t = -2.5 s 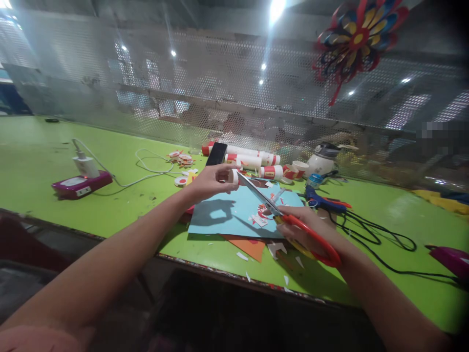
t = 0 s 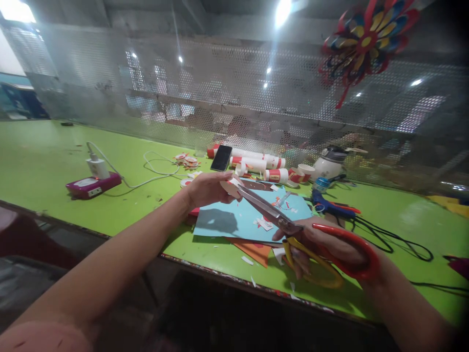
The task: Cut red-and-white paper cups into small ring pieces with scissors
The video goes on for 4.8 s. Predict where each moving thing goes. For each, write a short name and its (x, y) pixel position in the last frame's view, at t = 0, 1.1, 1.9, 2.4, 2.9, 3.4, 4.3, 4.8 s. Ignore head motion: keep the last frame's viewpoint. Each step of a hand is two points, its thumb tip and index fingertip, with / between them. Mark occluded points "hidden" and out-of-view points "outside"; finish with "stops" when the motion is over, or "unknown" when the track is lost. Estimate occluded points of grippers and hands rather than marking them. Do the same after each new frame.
scissors with red and yellow handles: (299, 233) hidden (294, 230) (294, 230) (294, 229) (294, 229) (290, 225) (290, 224)
small paper cup bottom piece: (232, 188) (231, 188) (231, 190) (231, 189) (231, 191) (231, 190) (234, 173) (239, 171)
left hand: (232, 174)/(239, 186) (229, 176)/(241, 186) (230, 178)/(239, 188) (231, 178)/(240, 189) (233, 179)/(241, 189) (234, 178)/(243, 190) (233, 165)/(245, 172) (238, 166)/(249, 167)

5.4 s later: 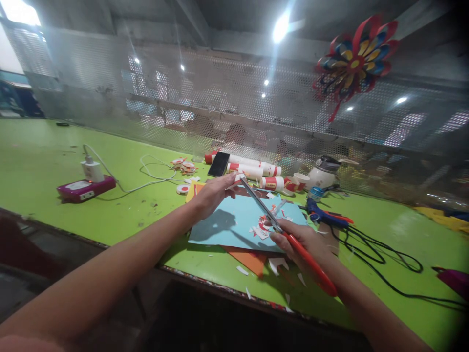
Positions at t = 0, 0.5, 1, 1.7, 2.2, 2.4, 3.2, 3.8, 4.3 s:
scissors with red and yellow handles: (284, 233) (284, 233) (284, 229) (298, 219) (292, 224) (294, 224) (291, 227) (284, 229) (285, 226)
left hand: (237, 175)/(244, 182) (237, 175)/(246, 182) (236, 176)/(243, 185) (230, 171)/(242, 179) (230, 175)/(247, 180) (233, 181)/(249, 181) (229, 178)/(241, 168) (237, 186)/(246, 169) (243, 190)/(248, 172)
right hand: (270, 234)/(270, 238) (269, 233)/(265, 232) (274, 229)/(271, 243) (289, 214)/(295, 239) (281, 228)/(275, 225) (281, 224)/(289, 242) (275, 227)/(272, 223) (273, 229)/(269, 229) (275, 228)/(270, 224)

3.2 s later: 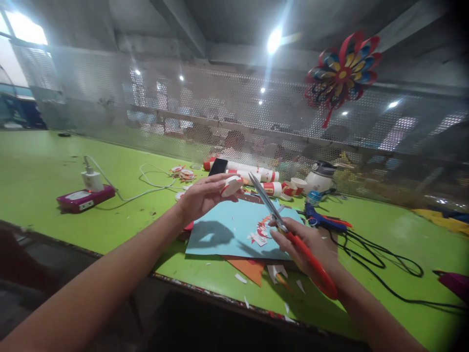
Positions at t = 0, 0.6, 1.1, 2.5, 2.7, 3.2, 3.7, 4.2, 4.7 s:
scissors with red and yellow handles: (287, 233) (281, 234) (282, 232) (272, 233) (271, 233) (271, 232) (272, 233) stops
left hand: (226, 185)/(237, 175) (233, 193)/(242, 176) (239, 197)/(244, 179) (236, 197)/(237, 178) (236, 198)/(238, 179) (237, 198)/(239, 180) stops
right hand: (271, 233)/(269, 229) (269, 235)/(266, 235) (272, 234)/(267, 230) (277, 239)/(269, 223) (279, 240)/(270, 224) (281, 239)/(271, 223) stops

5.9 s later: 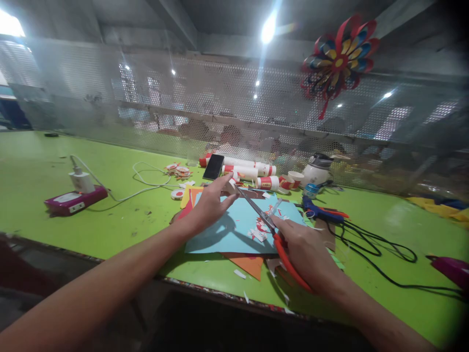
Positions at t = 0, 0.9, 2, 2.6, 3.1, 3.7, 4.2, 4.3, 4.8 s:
scissors with red and yellow handles: (275, 232) (274, 231) (273, 232) (274, 232) (275, 230) (287, 230) (290, 233) stops
right hand: (281, 234)/(268, 218) (279, 234)/(267, 218) (278, 234)/(265, 218) (279, 235)/(264, 218) (278, 234)/(263, 219) (280, 240)/(275, 240) (277, 241)/(275, 248) stops

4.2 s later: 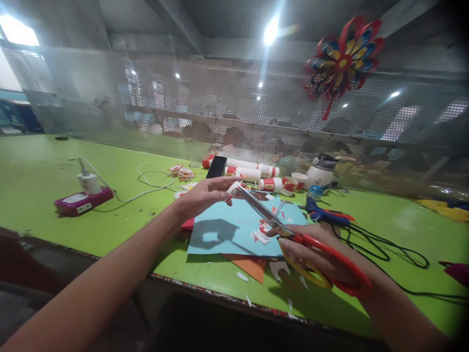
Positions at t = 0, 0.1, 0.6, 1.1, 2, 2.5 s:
left hand: (231, 198)/(243, 180) (231, 198)/(242, 180) (232, 198)/(244, 183) (232, 198)/(242, 182) (222, 193)/(237, 179) (221, 190)/(239, 181)
right hand: (280, 243)/(278, 251) (279, 243)/(275, 247) (280, 244)/(276, 251) (279, 244)/(273, 247) (283, 248)/(271, 241) (281, 248)/(273, 248)

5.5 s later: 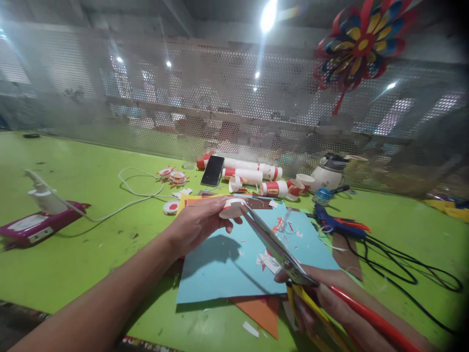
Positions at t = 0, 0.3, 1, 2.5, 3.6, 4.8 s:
scissors with red and yellow handles: (305, 281) (300, 267) (295, 249) (286, 248) (282, 245) (308, 232)
small paper cup bottom piece: (232, 208) (234, 210) (247, 225) (259, 241) (245, 230) (256, 219)
left hand: (226, 201)/(244, 208) (228, 203)/(243, 210) (239, 213)/(253, 221) (251, 241)/(261, 220) (239, 223)/(257, 214) (256, 236)/(258, 201)

